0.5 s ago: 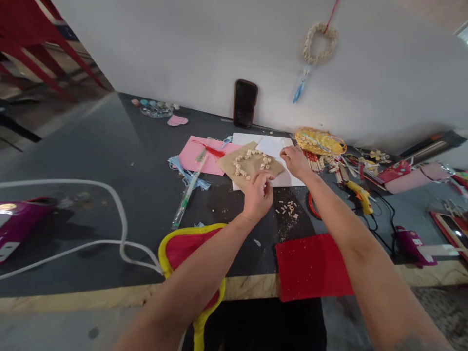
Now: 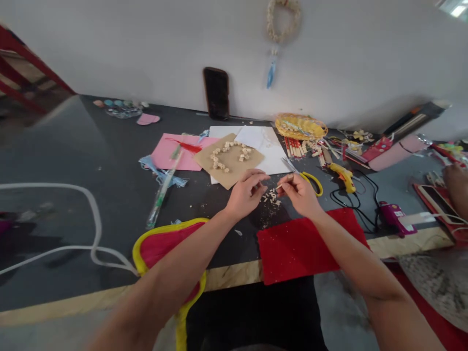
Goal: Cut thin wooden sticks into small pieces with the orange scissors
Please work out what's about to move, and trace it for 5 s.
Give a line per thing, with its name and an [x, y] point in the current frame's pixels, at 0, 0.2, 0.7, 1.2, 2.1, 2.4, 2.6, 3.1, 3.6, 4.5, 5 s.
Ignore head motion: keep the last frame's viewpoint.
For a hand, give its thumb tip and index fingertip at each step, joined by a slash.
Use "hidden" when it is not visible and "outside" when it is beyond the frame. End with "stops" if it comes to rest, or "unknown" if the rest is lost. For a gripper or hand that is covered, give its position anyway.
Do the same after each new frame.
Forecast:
small wooden stick piece: [266, 185] [276, 190] [265, 185] [267, 185] [258, 178] [261, 178] [261, 179] [262, 179] [261, 179] [274, 193] [275, 193]
left hand: [266, 186]/[270, 180] [274, 193]/[277, 190] [264, 186]/[266, 187] [265, 186]/[265, 185] [259, 182]/[259, 178] [262, 183]/[261, 177] [261, 183]/[261, 176] [263, 184]/[262, 177] [262, 184]/[261, 177] [279, 195]/[277, 194] [281, 195]/[276, 198]
right hand: [283, 183]/[282, 185] [283, 188]/[282, 190] [297, 181]/[298, 197] [301, 184]/[302, 176] [298, 185]/[299, 172] [296, 182]/[293, 177] [286, 190]/[282, 190] [281, 198]/[280, 200] [279, 203]/[277, 204] [282, 190]/[280, 194] [280, 192]/[278, 194]

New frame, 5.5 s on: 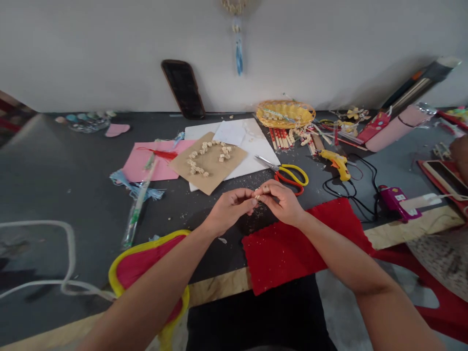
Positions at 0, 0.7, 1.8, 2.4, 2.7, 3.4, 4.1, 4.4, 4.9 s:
small wooden stick piece: [255, 196] [257, 198] [256, 197] [258, 198] [257, 199] [257, 196] [256, 197] [247, 187] [243, 184]
left hand: [261, 200]/[259, 201] [260, 201]/[257, 205] [259, 200]/[257, 202] [259, 202]/[257, 205] [259, 204]/[258, 202] [256, 200]/[255, 202] [255, 200]/[254, 202] [247, 189]/[246, 194] [245, 186]/[244, 190]
right hand: [259, 197]/[255, 198] [260, 198]/[256, 198] [261, 197]/[258, 199] [261, 198]/[263, 202] [261, 196]/[263, 201] [261, 195]/[263, 201] [261, 195]/[261, 199] [263, 193]/[261, 195] [285, 180]/[285, 169]

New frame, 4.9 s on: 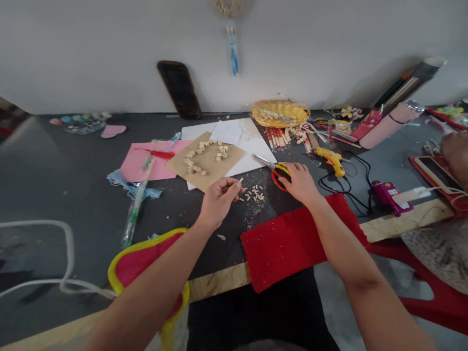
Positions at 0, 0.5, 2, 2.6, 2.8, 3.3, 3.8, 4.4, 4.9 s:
scissors with orange and yellow handles: [278, 170] [287, 170] [259, 195] [259, 195] [259, 195] [260, 196] [258, 195] [257, 196] [257, 191]
right hand: [282, 177]/[281, 167] [290, 167]/[292, 151] [254, 213]/[252, 182] [254, 216]/[251, 182] [255, 217]/[251, 183] [254, 214]/[251, 183] [253, 214]/[252, 183] [253, 216]/[250, 183] [254, 209]/[253, 178]

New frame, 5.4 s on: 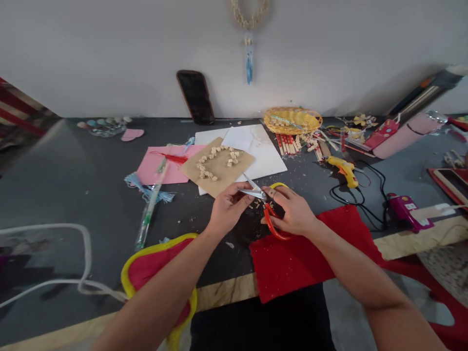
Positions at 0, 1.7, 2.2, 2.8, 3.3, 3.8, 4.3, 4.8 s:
scissors with orange and yellow handles: [268, 202] [276, 192] [270, 203] [268, 207] [266, 210] [268, 209] [269, 208] [286, 184]
small wooden stick piece: [252, 193] [278, 201] [253, 193] [251, 199] [250, 201] [252, 203] [254, 200] [248, 191]
left hand: [256, 196]/[253, 190] [271, 219]/[272, 196] [254, 193]/[250, 188] [251, 201]/[253, 201] [251, 203]/[253, 202] [250, 206]/[253, 207] [257, 201]/[253, 199] [252, 195]/[252, 194]
right hand: [262, 220]/[263, 188] [273, 204]/[274, 179] [265, 218]/[264, 188] [264, 225]/[261, 191] [262, 227]/[260, 193] [264, 228]/[260, 192] [265, 223]/[261, 191] [282, 194]/[286, 168]

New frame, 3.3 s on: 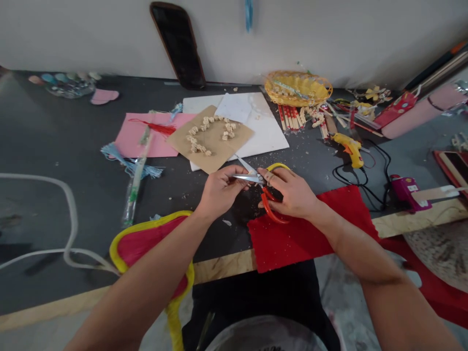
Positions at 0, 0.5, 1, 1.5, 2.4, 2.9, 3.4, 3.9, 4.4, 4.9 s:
scissors with orange and yellow handles: [265, 187] [267, 185] [269, 185] [288, 160] [298, 156] stops
small wooden stick piece: [247, 177] [249, 179] [251, 177] [245, 167] [245, 165] [248, 169] [256, 179] [256, 176] [252, 175] [261, 182]
left hand: [248, 179]/[250, 179] [247, 183]/[250, 184] [254, 177]/[251, 175] [250, 171]/[249, 170] [251, 170]/[249, 168] [253, 173]/[250, 171] [254, 184]/[257, 181] [252, 180]/[255, 179] [250, 177]/[252, 176] [265, 185]/[266, 187]
right hand: [259, 205]/[258, 169] [262, 206]/[259, 169] [262, 201]/[259, 167] [281, 172]/[287, 144] [266, 175]/[265, 176] [270, 170]/[267, 174] [263, 182]/[262, 181] [272, 175]/[269, 175] [269, 184]/[269, 182] [266, 183]/[267, 181]

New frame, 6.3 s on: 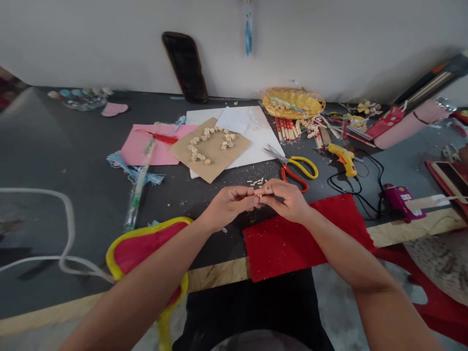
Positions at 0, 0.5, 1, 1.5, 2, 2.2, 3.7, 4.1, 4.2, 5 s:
small wooden stick piece: [258, 198] [259, 195] [260, 197] [259, 198] [260, 197] [260, 195] [258, 193] [257, 192] [254, 190] [245, 179]
left hand: [263, 199]/[260, 203] [262, 200]/[262, 201] [262, 199]/[259, 205] [262, 202]/[259, 206] [262, 203]/[261, 204] [260, 201]/[261, 198] [258, 196]/[255, 200] [256, 195]/[255, 199] [255, 193]/[252, 197] [246, 180]/[243, 186]
right hand: [262, 199]/[254, 196] [263, 195]/[259, 194] [263, 200]/[259, 196] [262, 199]/[259, 199] [264, 197]/[269, 202] [266, 191]/[270, 198] [262, 192]/[265, 198] [261, 192]/[262, 196] [263, 190]/[263, 194] [289, 173]/[294, 162]

